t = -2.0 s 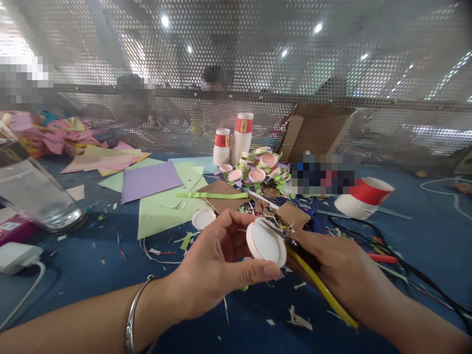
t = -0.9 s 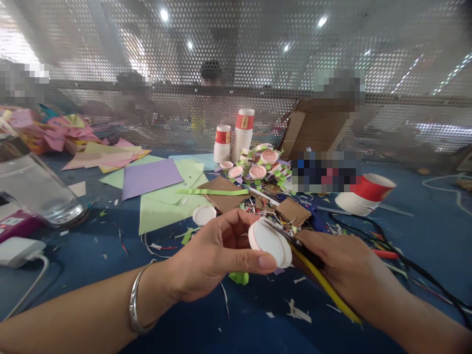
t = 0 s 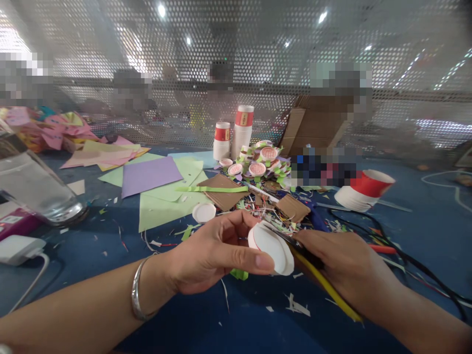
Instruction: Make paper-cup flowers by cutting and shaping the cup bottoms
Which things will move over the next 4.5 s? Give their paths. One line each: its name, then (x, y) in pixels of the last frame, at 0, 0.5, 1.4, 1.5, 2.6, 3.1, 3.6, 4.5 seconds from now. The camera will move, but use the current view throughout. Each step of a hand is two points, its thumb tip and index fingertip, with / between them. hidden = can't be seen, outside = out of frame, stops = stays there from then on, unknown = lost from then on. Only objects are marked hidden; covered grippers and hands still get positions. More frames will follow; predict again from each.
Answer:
white paper cup bottom: (271, 248) (270, 244) (268, 243) (268, 243) (269, 239) (270, 242) (271, 243) (267, 236)
left hand: (278, 266)/(268, 237) (276, 256)/(272, 233) (283, 275)/(258, 233) (284, 274)/(258, 234) (275, 259)/(266, 232) (272, 259)/(268, 233) (272, 261)/(268, 237) (270, 251)/(268, 229)
right hand: (290, 254)/(295, 259) (292, 250)/(294, 258) (286, 245)/(289, 255) (285, 245)/(292, 258) (292, 243)/(296, 253) (295, 243)/(298, 256) (296, 244)/(301, 259) (292, 239)/(301, 253)

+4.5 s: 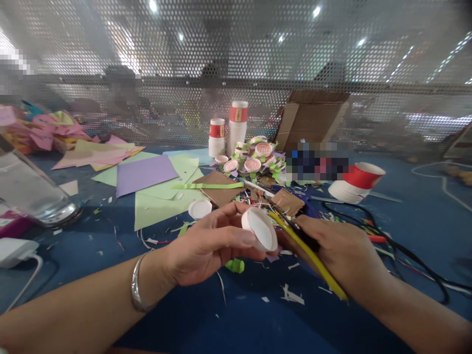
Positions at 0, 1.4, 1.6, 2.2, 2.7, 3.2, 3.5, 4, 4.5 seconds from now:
scissors with yellow and black handles: (301, 242) (296, 248) (291, 250) (294, 254) (298, 256) (299, 256) (299, 244) (293, 248) (289, 250)
white paper cup bottom: (260, 228) (245, 206) (255, 216) (258, 219) (259, 218) (258, 218) (245, 208) stops
left hand: (263, 242)/(261, 221) (241, 198)/(246, 204) (251, 207)/(259, 213) (257, 213)/(269, 217) (259, 214)/(269, 215) (260, 216)/(267, 216) (258, 214)/(245, 199) (265, 230)/(237, 200) (252, 214)/(239, 199)
right hand: (286, 231)/(295, 245) (271, 274)/(273, 243) (262, 267)/(274, 245) (266, 270)/(275, 247) (271, 263)/(280, 251) (271, 260)/(287, 255) (272, 247)/(285, 246) (265, 254)/(278, 248) (261, 269)/(268, 242)

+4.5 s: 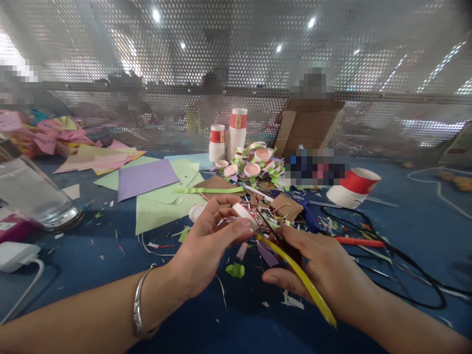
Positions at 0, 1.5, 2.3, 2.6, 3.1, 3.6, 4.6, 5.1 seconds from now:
scissors with yellow and black handles: (288, 254) (290, 260) (301, 243) (300, 242) (299, 243) (291, 243) (293, 235) (291, 238)
white paper cup bottom: (246, 216) (253, 227) (237, 235) (238, 239) stops
white paper cup bottom: (198, 213) (198, 213) (200, 213) (200, 213) (208, 199) (240, 240) (233, 218) (237, 211)
left hand: (252, 219)/(239, 204) (266, 232)/(247, 221) (228, 229)/(230, 209) (202, 210)/(202, 200) (204, 198)/(200, 201) (238, 227)/(246, 229) (242, 221)/(239, 206) (250, 223)/(236, 200)
right hand: (261, 272)/(268, 246) (267, 260)/(285, 263) (276, 239)/(291, 244) (275, 238)/(294, 247) (271, 240)/(295, 250) (267, 244)/(275, 246) (273, 240)/(279, 241) (269, 242)/(273, 236)

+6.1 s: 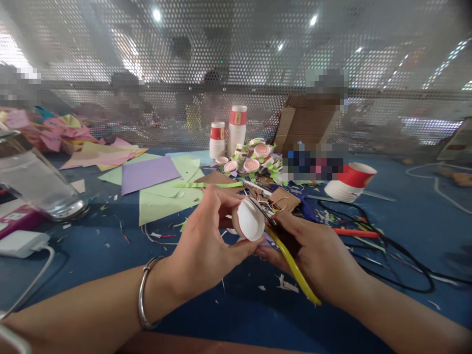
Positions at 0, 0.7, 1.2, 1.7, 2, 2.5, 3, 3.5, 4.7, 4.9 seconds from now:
scissors with yellow and black handles: (280, 241) (290, 243) (292, 245) (291, 239) (290, 241) (295, 243) stops
white paper cup bottom: (249, 219) (252, 220) (255, 227) (253, 217) (256, 223) (257, 219) (259, 225) stops
left hand: (265, 241)/(241, 209) (276, 248)/(244, 212) (273, 258)/(248, 215) (269, 242)/(249, 206) (273, 248)/(252, 211) (270, 238)/(258, 207) (271, 241)/(260, 217) (270, 247)/(262, 222) (274, 246)/(260, 217) (274, 246)/(250, 218)
right hand: (258, 245)/(273, 240) (272, 233)/(286, 242) (273, 233)/(285, 241) (270, 231)/(290, 242) (271, 233)/(285, 239) (277, 231)/(292, 242) (274, 234)/(290, 242) (278, 239)/(296, 245) (277, 239)/(296, 249) (274, 235)/(296, 247)

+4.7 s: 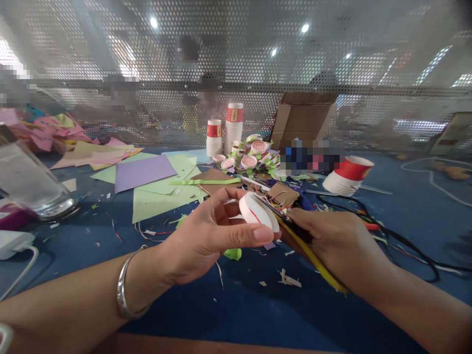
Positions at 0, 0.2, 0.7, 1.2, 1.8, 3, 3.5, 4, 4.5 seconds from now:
white paper cup bottom: (259, 214) (258, 213) (263, 221) (263, 217) (261, 213) (267, 219) (265, 218) (266, 224) (258, 213)
left hand: (274, 231)/(259, 205) (274, 232)/(248, 206) (275, 246)/(253, 214) (274, 237)/(259, 215) (266, 220)/(259, 206) (272, 233)/(265, 211) (265, 223)/(268, 213) (267, 227)/(273, 216) (274, 237)/(267, 207)
right hand: (277, 228)/(297, 240) (274, 225)/(296, 238) (277, 228)/(293, 238) (278, 227)/(297, 239) (277, 223)/(296, 236) (282, 223)/(293, 231) (280, 224)/(298, 234) (285, 223)/(303, 241) (277, 222)/(297, 235)

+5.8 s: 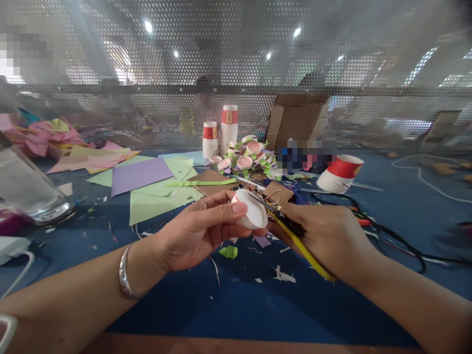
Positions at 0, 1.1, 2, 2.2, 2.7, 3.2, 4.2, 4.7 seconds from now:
white paper cup bottom: (249, 209) (252, 212) (253, 211) (252, 211) (256, 218) (256, 220) (258, 219) (261, 223)
left hand: (249, 206)/(257, 206) (256, 215)/(260, 203) (258, 216)/(256, 207) (252, 211)/(252, 208) (254, 217)/(259, 211) (250, 210)/(266, 216) (264, 232)/(268, 214) (264, 231)/(275, 216)
right hand: (268, 220)/(291, 233) (274, 220)/(292, 230) (272, 221)/(292, 232) (270, 221)/(291, 233) (277, 222)/(294, 236) (280, 223)/(290, 237) (275, 223)/(289, 234) (276, 222)/(291, 235)

